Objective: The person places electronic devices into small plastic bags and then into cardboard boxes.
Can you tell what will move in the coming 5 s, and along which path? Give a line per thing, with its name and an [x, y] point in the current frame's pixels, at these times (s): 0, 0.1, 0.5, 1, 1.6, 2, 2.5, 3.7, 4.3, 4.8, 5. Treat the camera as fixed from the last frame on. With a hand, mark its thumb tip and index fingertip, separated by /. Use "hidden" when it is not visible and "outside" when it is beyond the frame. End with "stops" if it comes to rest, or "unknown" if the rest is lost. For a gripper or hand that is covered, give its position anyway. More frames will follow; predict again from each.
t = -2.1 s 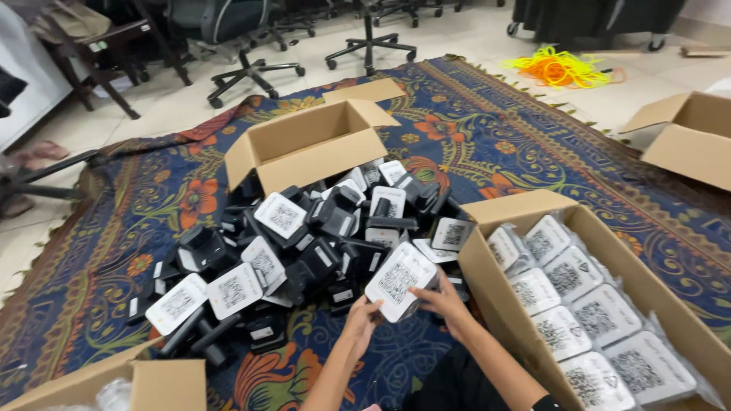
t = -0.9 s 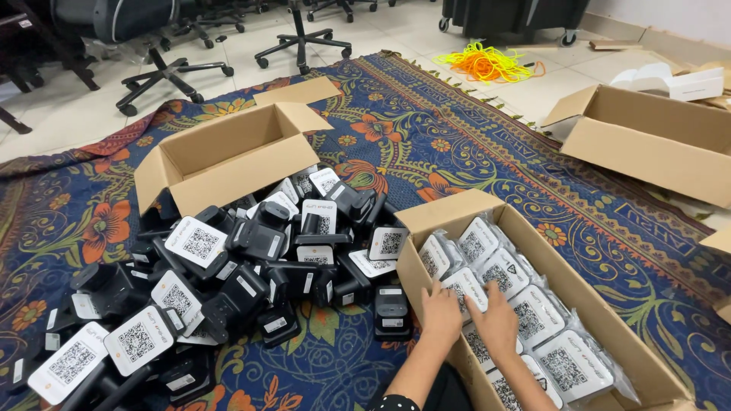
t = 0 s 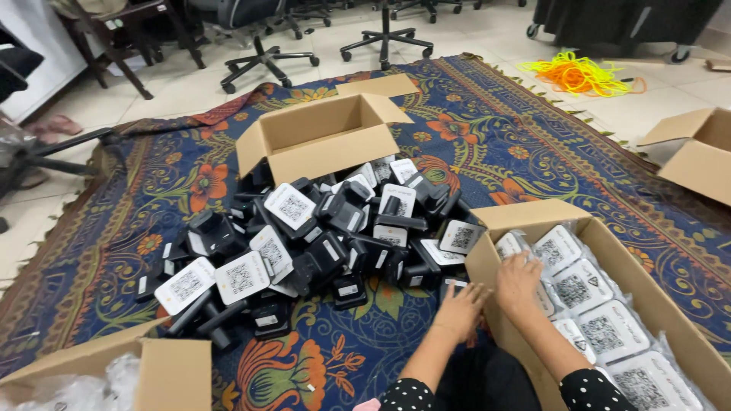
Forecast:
small clear plastic bag: hidden hidden hidden [123, 358] [97, 362] [183, 305] [309, 315] [304, 331] stops
left hand: [478, 322]/[487, 289] [425, 311]/[425, 281] [187, 327]/[173, 313] [129, 361]/[99, 366] [96, 368]/[91, 371] [167, 320]/[173, 318] [263, 317]/[270, 319] [268, 320]/[280, 318] [256, 313]/[262, 313] [251, 314]/[258, 316] [250, 310]/[261, 320]
right hand: [504, 278]/[516, 260] [456, 275]/[457, 249] [250, 331]/[244, 308] [142, 392]/[149, 383] [136, 390]/[143, 382] [218, 340]/[217, 333] [370, 298]/[359, 295] [299, 323]/[293, 310] [280, 337]/[270, 328] [270, 342]/[266, 320] [280, 323]/[280, 306]

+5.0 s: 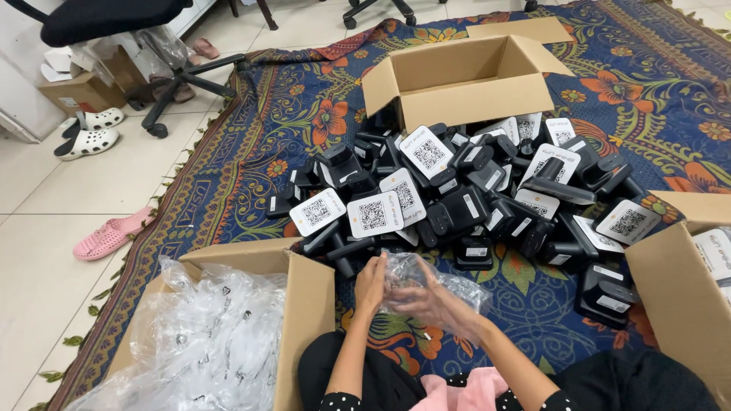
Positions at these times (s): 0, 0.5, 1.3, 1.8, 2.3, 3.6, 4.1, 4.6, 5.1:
small clear plastic bag: [434, 292] [420, 288] [402, 290] [400, 281] [401, 280] [384, 297] [383, 302] [430, 298] [443, 281]
black device with white QR-code face: [375, 215] [375, 215] [375, 215] [375, 215] [384, 216] [457, 287] [468, 319] [520, 298] [501, 304]
left hand: [383, 255]/[387, 266] [365, 255]/[367, 255] [437, 295]/[420, 268] [400, 279]/[405, 273] [391, 272]/[393, 257] [399, 284]/[403, 266] [404, 303]/[416, 279] [441, 291]/[459, 255] [464, 294]/[492, 264]
right hand: [427, 275]/[417, 258] [440, 270]/[431, 255] [437, 284]/[444, 267] [447, 244]/[436, 262] [399, 220]/[412, 207] [481, 294]/[493, 287] [498, 325]/[498, 318] [549, 318]/[533, 297] [528, 322]/[532, 299]

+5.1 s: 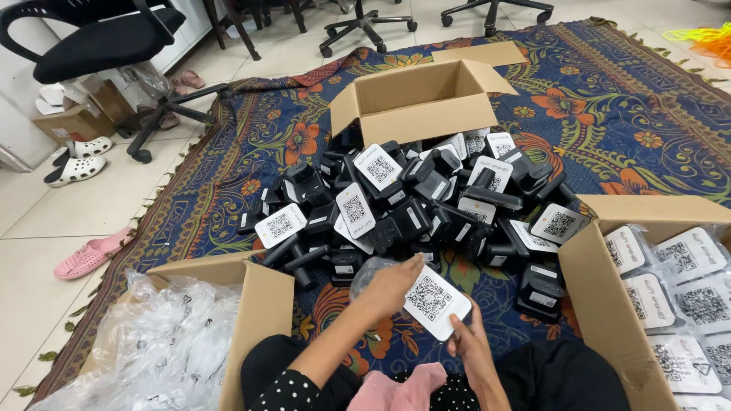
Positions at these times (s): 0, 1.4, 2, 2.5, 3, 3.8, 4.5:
small clear plastic bag: [380, 282] [401, 307] [405, 296] [406, 296] [403, 295] [402, 295] [406, 300]
black device with white QR-code face: [432, 300] [398, 318] [398, 315] [401, 312] [402, 308] [400, 303] [406, 301]
left hand: [399, 293]/[424, 264] [377, 280]/[399, 269] [367, 249]/[358, 231] [392, 275]/[397, 268] [391, 270]/[398, 273] [391, 268]/[390, 260] [408, 276]/[401, 272]
right hand: [453, 315]/[462, 296] [435, 300]/[428, 290] [451, 255]/[461, 234] [431, 290]/[432, 277] [425, 274]/[418, 266] [403, 269]/[402, 257] [423, 289]/[417, 287]

